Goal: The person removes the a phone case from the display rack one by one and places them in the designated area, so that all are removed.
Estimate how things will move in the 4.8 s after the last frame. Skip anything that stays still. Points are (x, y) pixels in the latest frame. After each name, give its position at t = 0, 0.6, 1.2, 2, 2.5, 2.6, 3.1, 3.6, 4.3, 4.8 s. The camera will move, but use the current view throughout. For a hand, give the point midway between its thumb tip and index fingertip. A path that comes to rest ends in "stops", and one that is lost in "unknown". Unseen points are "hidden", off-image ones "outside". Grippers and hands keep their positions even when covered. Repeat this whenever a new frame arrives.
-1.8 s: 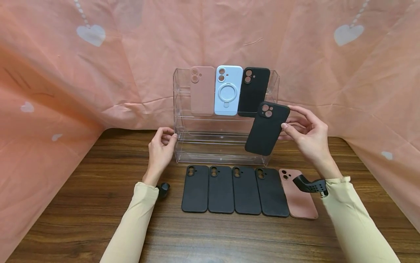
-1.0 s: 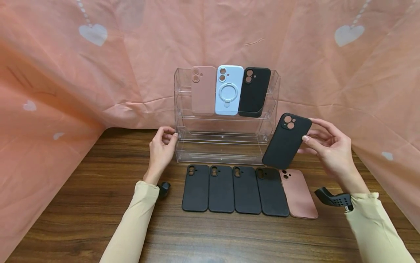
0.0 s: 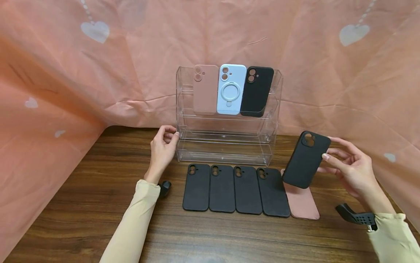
black phone case: (306, 160) (314, 175) (326, 185) (330, 189) (328, 191) (328, 192) (328, 195) (327, 195) (327, 197) (323, 190)
left hand: (181, 132) (181, 132) (181, 132) (181, 132) (181, 132) (181, 132) (181, 132) (181, 132) (180, 131) (181, 120)
right hand: (330, 148) (335, 161) (343, 169) (342, 172) (333, 176) (332, 178) (331, 181) (330, 184) (331, 175) (325, 163)

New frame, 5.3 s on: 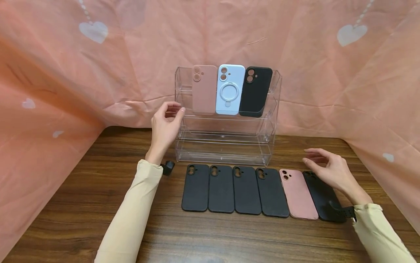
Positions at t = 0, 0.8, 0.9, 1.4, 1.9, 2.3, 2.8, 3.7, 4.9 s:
pink phone case: (204, 89) (204, 89) (204, 89) (204, 89) (205, 89) (205, 89) (205, 89) (200, 80) (203, 107)
left hand: (186, 107) (198, 88) (199, 87) (199, 85) (199, 83) (198, 82) (197, 84) (191, 75) (193, 103)
right hand: (308, 156) (284, 144) (283, 143) (276, 141) stops

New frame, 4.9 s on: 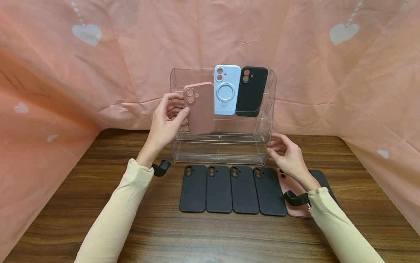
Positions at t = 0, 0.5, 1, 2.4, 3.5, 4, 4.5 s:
pink phone case: (199, 108) (199, 128) (195, 146) (169, 177) (169, 185) stops
left hand: (190, 104) (189, 122) (186, 138) (165, 160) (168, 171) stops

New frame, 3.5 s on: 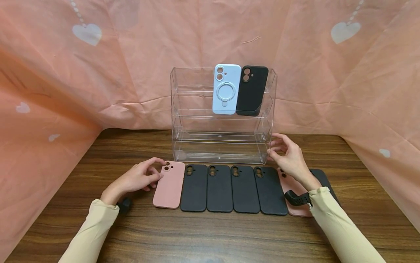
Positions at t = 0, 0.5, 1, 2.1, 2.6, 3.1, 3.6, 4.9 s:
left hand: (168, 170) (169, 173) (170, 172) (177, 146) (187, 136) (197, 124) (205, 113) (218, 91)

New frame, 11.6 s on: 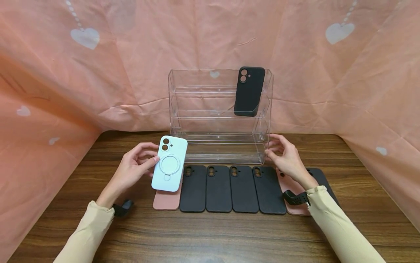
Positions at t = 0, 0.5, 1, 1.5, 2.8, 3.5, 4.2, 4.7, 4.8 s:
light blue phone case with ring stand: (169, 164) (157, 169) (145, 171) (142, 174) (142, 182) (143, 185) stops
left hand: (162, 153) (150, 157) (140, 160) (137, 161) (143, 174) (146, 179) (147, 178) (170, 146) (175, 141)

